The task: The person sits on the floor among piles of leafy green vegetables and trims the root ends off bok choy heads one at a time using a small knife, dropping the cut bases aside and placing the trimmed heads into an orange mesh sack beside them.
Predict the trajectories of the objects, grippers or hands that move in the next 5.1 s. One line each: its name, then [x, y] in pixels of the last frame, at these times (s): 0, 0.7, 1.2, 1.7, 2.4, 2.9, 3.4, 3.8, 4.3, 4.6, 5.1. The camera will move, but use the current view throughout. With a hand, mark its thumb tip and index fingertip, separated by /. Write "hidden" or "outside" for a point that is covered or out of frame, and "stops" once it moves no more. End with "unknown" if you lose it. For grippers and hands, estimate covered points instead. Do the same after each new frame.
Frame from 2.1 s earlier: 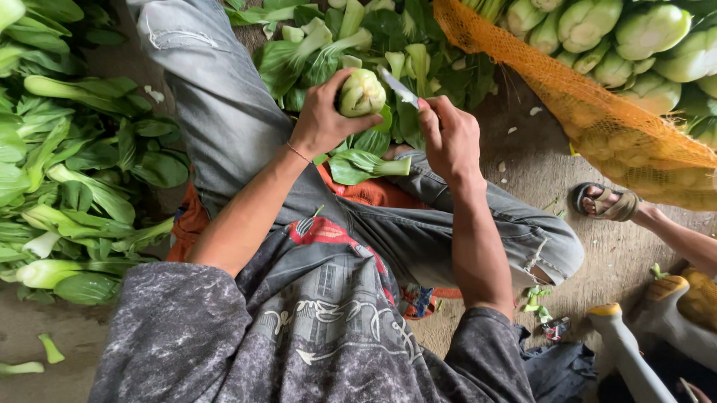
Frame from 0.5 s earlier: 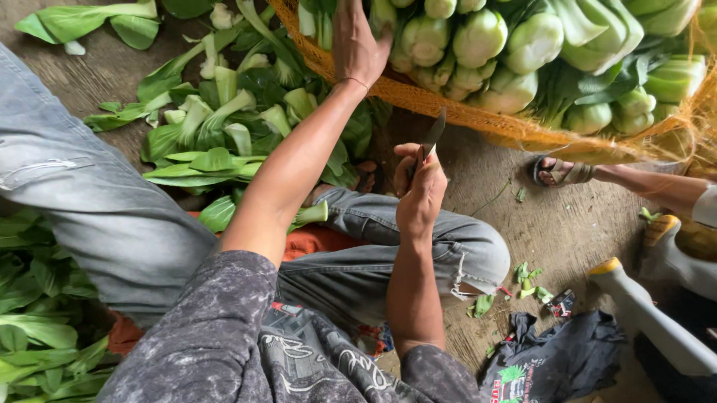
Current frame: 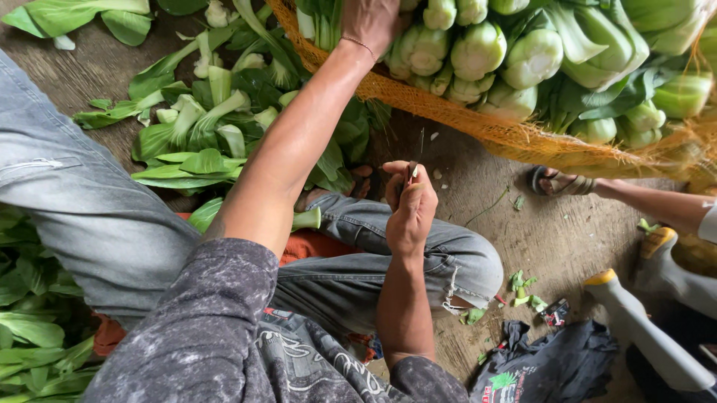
small knife: [418, 159] [413, 158] [353, 142] [313, 157] [251, 201] [251, 206] [248, 214] [246, 208] [268, 177] [284, 153] [297, 264]
large bok choy head: [343, 42] [255, 93] [283, 186] [272, 206] [249, 196] [250, 201] [243, 209] [232, 210] [205, 223] [251, 199] [275, 172]
right hand: [420, 185]/[389, 169] [381, 179]/[375, 154] [305, 187]/[314, 149] [289, 205]/[301, 160] [270, 211]/[298, 210] [266, 209]/[302, 209] [263, 215]/[298, 210] [268, 203]/[299, 201] [271, 180]/[278, 176] [253, 221]/[263, 165] [285, 218]/[291, 225]

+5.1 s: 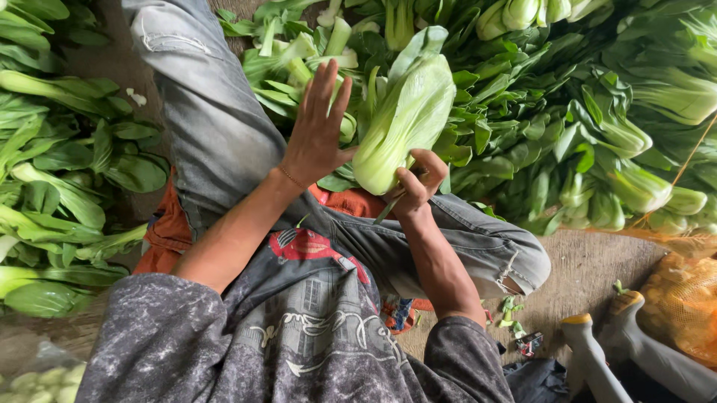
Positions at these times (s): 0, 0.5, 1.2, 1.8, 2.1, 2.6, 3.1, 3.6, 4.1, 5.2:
small knife: [392, 205] [430, 109] [436, 113] [427, 110] [421, 119] [545, 134] [549, 146] [540, 147] [410, 125] [456, 114]
large bok choy head: [406, 118] [386, 152] [375, 153] hidden hidden hidden hidden hidden hidden hidden
slender bok choy head: [399, 25] [399, 25] [399, 25] [399, 25] [399, 25] [399, 25] [407, 28] [414, 31] [380, 118] [359, 107]
left hand: [366, 147]/[350, 76] [394, 160]/[391, 129] [378, 152]/[380, 152] outside outside [359, 103]/[351, 88] unknown
right hand: [390, 163]/[406, 167] [407, 130]/[404, 114] [419, 113]/[413, 112] [408, 112]/[407, 111] [405, 115]/[410, 110] [515, 135]/[513, 131] [520, 151]/[518, 141] [501, 154]/[500, 144] [380, 148]/[407, 122] [412, 139]/[416, 128]

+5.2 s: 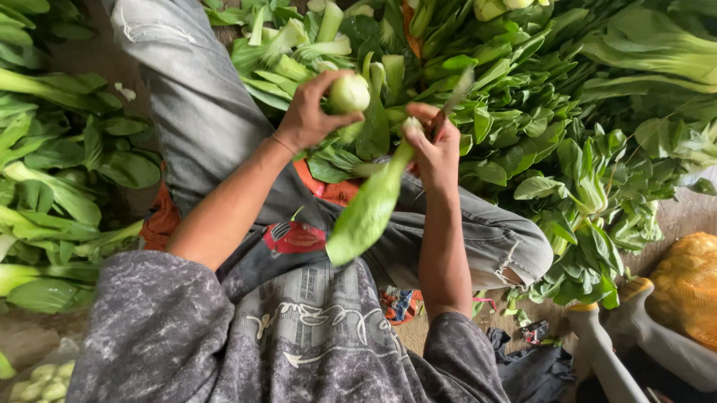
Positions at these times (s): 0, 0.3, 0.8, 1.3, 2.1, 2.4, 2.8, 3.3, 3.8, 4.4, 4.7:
small knife: [451, 101] [385, 119] [358, 139] [350, 145] [358, 136] [400, 109] [398, 116] [395, 125] [420, 98] [421, 96] [405, 106]
slender bok choy head: [348, 96] [349, 107] [356, 120] [352, 127] [348, 135] [343, 143] [351, 140] [356, 125] [369, 136] [361, 152] [346, 100]
left hand: [365, 118]/[353, 77] [363, 130]/[357, 84] [373, 149]/[367, 97] [372, 155]/[359, 115] [358, 157]/[363, 124] [354, 167]/[359, 111] [356, 164]/[358, 82] [364, 148]/[350, 112] [375, 150]/[381, 111] [373, 144]/[389, 119] [350, 114]/[341, 78]
right hand: [405, 129]/[410, 116] [392, 128]/[396, 123] [369, 148]/[381, 142] [361, 154]/[378, 150] [367, 143]/[388, 147] [410, 118]/[413, 136] [356, 158]/[367, 124] [363, 150]/[377, 121] [389, 129]/[392, 133] [395, 128]/[394, 123] [398, 113]/[408, 94]

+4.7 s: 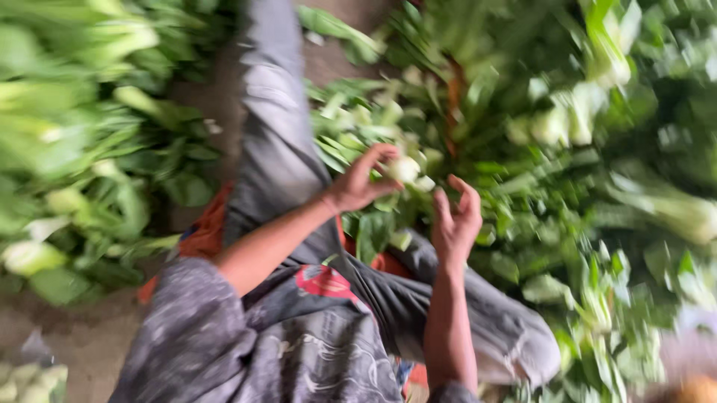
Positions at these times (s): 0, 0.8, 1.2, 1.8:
small knife: [444, 190] [402, 206] [396, 214] [431, 193]
slender bok choy head: [399, 174] [398, 196] [394, 202] [392, 218]
left hand: [397, 185]/[396, 157] [408, 222]/[402, 185] [404, 228]/[396, 192] [404, 234]/[402, 203]
right hand: [438, 194]/[448, 181] [409, 215]/[427, 221] [401, 222]/[422, 227] [441, 202]/[447, 218]

